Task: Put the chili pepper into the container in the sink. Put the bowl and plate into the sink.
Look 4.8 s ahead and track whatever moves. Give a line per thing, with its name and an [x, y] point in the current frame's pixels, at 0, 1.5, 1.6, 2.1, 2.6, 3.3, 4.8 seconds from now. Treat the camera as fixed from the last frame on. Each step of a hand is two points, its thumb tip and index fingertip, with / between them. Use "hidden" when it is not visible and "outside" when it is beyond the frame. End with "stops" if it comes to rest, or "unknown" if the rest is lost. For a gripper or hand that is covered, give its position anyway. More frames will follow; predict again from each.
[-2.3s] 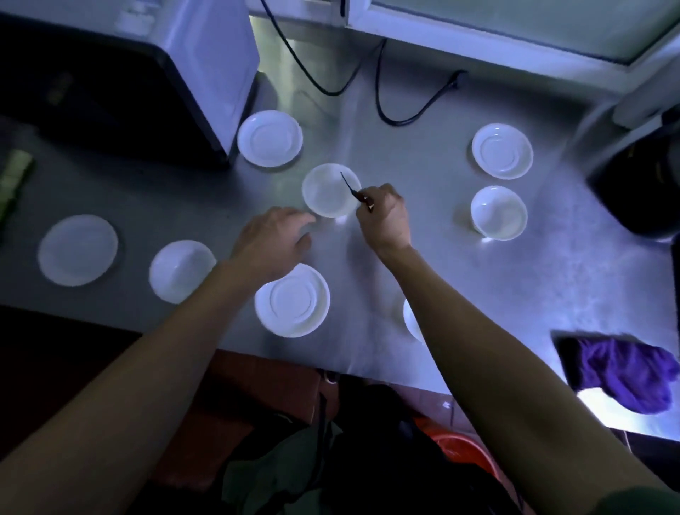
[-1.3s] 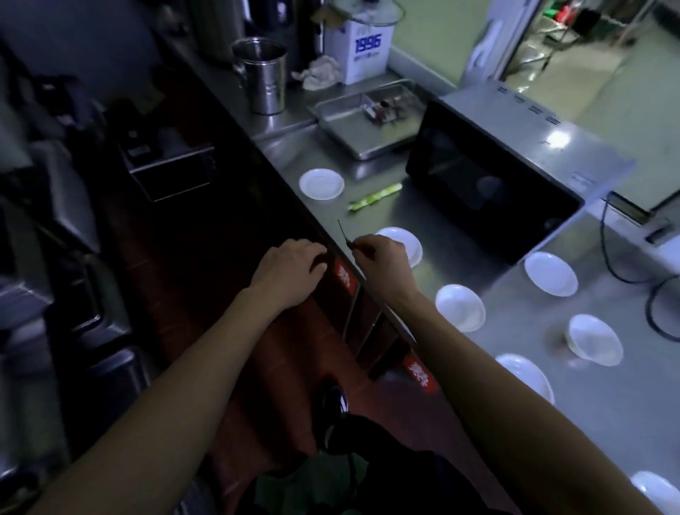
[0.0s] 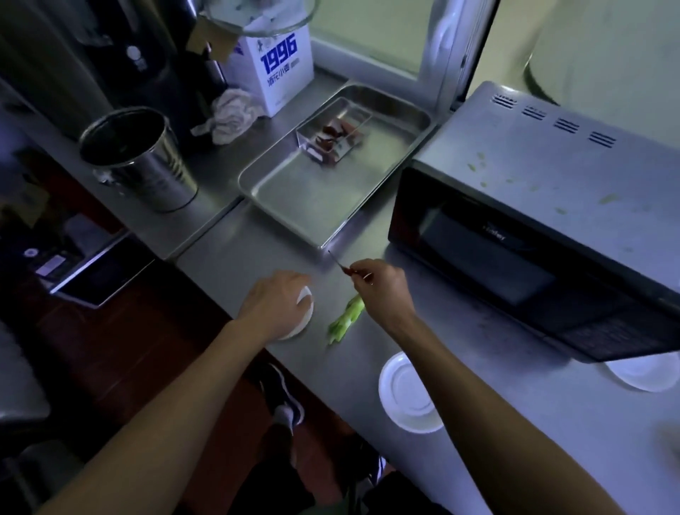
dried red chili pepper: [346, 270] [320, 118] [320, 120] [316, 121] hidden hidden hidden
small white bowl: [542, 486] [542, 486] [542, 486] [542, 486] [542, 486] [542, 486] [575, 468]
left hand: [308, 296]/[306, 284] [288, 151]/[294, 149] [290, 150]/[296, 148] [297, 155]/[305, 154] [321, 196]/[331, 192] [390, 369]/[410, 356] [558, 506]/[616, 479]
right hand: [359, 277]/[353, 269] [327, 130]/[322, 128] [326, 130]/[323, 129] [329, 147]/[332, 141] [352, 215]/[357, 206] [422, 428]/[434, 411] outside

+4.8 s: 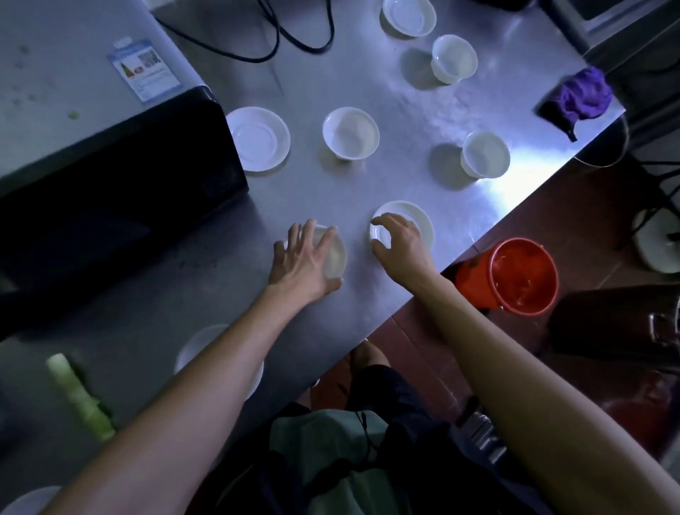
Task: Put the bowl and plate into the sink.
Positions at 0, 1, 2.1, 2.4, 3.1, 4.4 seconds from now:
small white bowl: [320, 253] [302, 200] outside outside outside outside
small white bowl: [351, 134] [341, 140] [205, 464] outside outside outside
left hand: [340, 280]/[333, 228] [335, 215]/[297, 169] outside outside outside outside
right hand: [377, 241]/[375, 222] [339, 161]/[336, 120] outside/[168, 480] outside outside outside

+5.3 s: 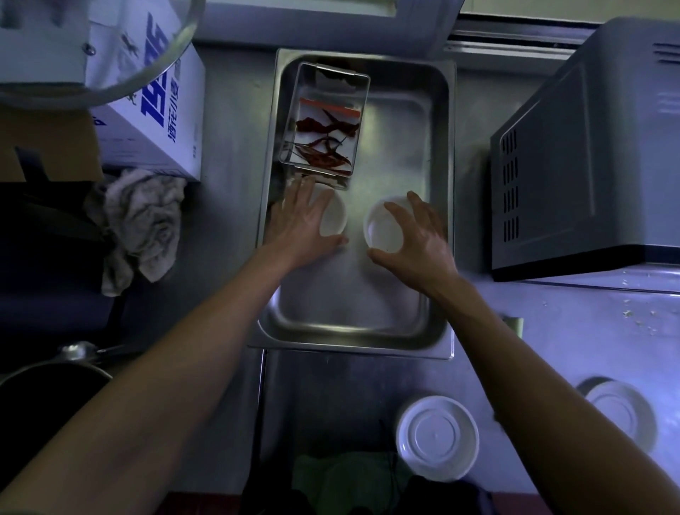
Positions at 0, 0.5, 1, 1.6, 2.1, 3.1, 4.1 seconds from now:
small white bowl: [322, 212] [299, 220] hidden hidden hidden hidden hidden
small white bowl: [391, 226] [328, 215] [310, 217] stops
left hand: [343, 241]/[329, 189] [272, 220]/[279, 207] [266, 221]/[271, 209] [273, 229]/[277, 207] [386, 303]/[391, 269] outside outside
right hand: [370, 251]/[388, 200] [312, 247]/[324, 193] [296, 247]/[304, 197] [306, 247]/[323, 209] [426, 327]/[438, 296] outside outside

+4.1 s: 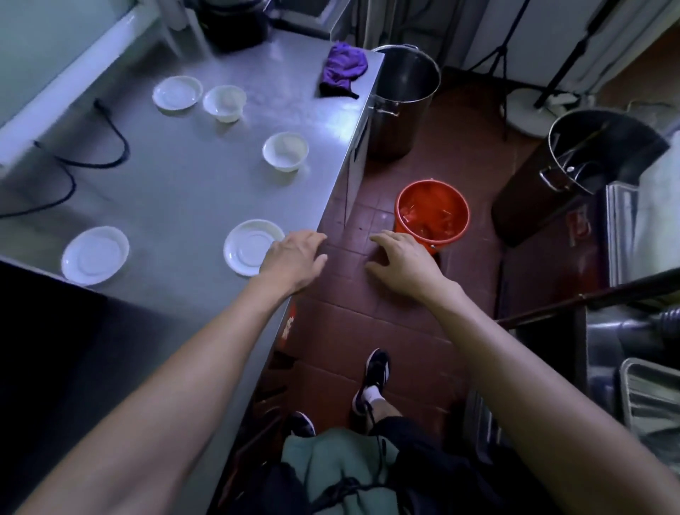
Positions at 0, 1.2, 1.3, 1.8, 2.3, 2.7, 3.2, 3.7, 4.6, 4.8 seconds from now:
small white bowl: [285, 151] [287, 146] [288, 146] [257, 139] [219, 141] [212, 147] [231, 198] [315, 310] outside outside
small white bowl: [224, 103] [224, 103] [224, 103] [224, 103] [224, 105] [220, 113] [233, 154] [285, 231] [272, 445] outside
left hand: [324, 253]/[323, 234] [311, 157]/[290, 129] [310, 157]/[289, 129] [280, 142]/[255, 123] [243, 135]/[211, 126] [236, 137]/[199, 132] [256, 181]/[213, 183] [335, 273]/[290, 304] [348, 466]/outside outside
right hand: [369, 264]/[373, 234] [332, 138]/[327, 125] [328, 134]/[322, 122] [279, 113]/[268, 104] [233, 119]/[206, 97] [230, 125]/[201, 106] [253, 169]/[211, 152] [320, 246]/[262, 243] [317, 440]/[245, 484] [294, 513]/outside

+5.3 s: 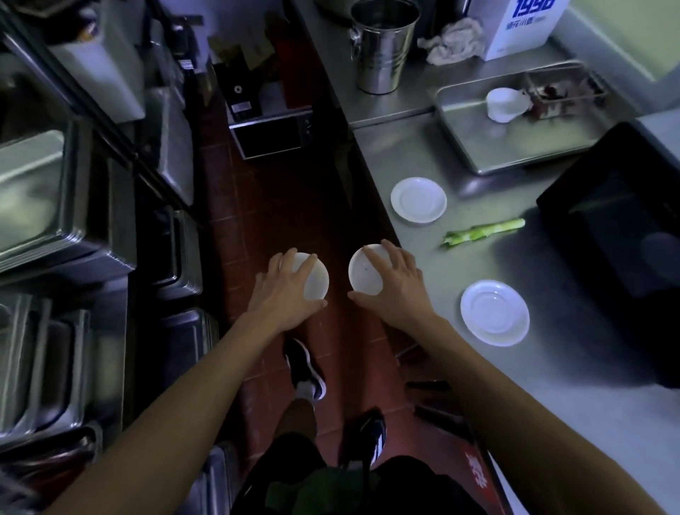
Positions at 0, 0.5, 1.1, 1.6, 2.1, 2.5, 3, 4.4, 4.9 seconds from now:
small white bowl: [304, 277] [286, 170] [295, 133] [373, 82] [461, 78] [502, 67] [518, 81] [506, 80] hidden
small white bowl: [374, 270] [352, 173] [359, 150] [430, 107] [500, 119] [513, 116] [516, 118] [520, 91] [504, 102]
left hand: [327, 302]/[312, 252] [305, 196]/[298, 151] [310, 157]/[306, 120] [378, 110]/[386, 77] [458, 105]/[475, 79] [494, 94]/[517, 66] [511, 104]/[533, 83] [496, 69]/[501, 71] [486, 73]/[494, 75]
right hand: [351, 296]/[368, 248] [330, 192]/[349, 154] [337, 165]/[358, 133] [405, 116]/[433, 92] [469, 120]/[507, 104] [484, 112]/[524, 102] [491, 108]/[531, 106] [497, 85]/[532, 78] [480, 97]/[514, 89]

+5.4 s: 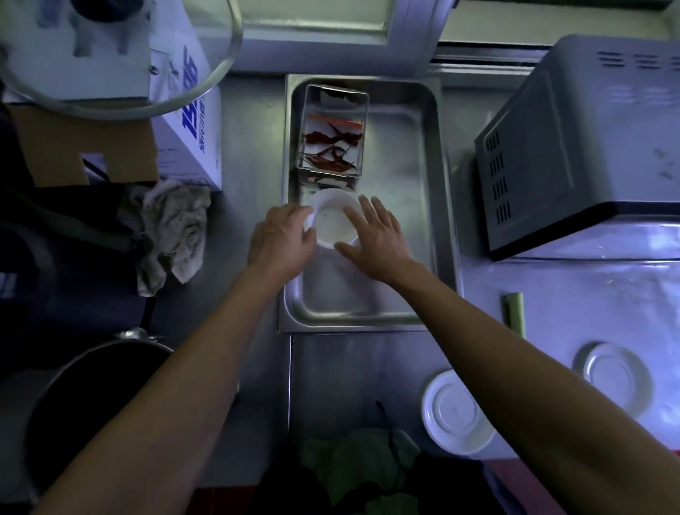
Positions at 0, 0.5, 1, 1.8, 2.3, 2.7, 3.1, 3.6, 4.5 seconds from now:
small white plate: [458, 412] [458, 412] [458, 412] [458, 412] [466, 405] [515, 399] [550, 396] [550, 392] [464, 342]
small white plate: [617, 379] [617, 379] [617, 379] [617, 379] [617, 379] [617, 379] [617, 379] [617, 382] [565, 336]
left hand: [311, 229]/[308, 210] [408, 292]/[409, 267] [516, 410]/[519, 376] [482, 454]/[488, 391] [488, 456]/[494, 387] [541, 452]/[547, 379] [581, 447]/[585, 375] [590, 437]/[583, 367] [509, 378]/[491, 311]
right hand: [339, 244]/[348, 205] [447, 315]/[455, 281] [551, 445]/[559, 405] [525, 477]/[526, 440] [547, 444]/[543, 422] [575, 425]/[578, 396] [587, 410]/[619, 367] [588, 404]/[612, 348] [543, 379]/[554, 305]

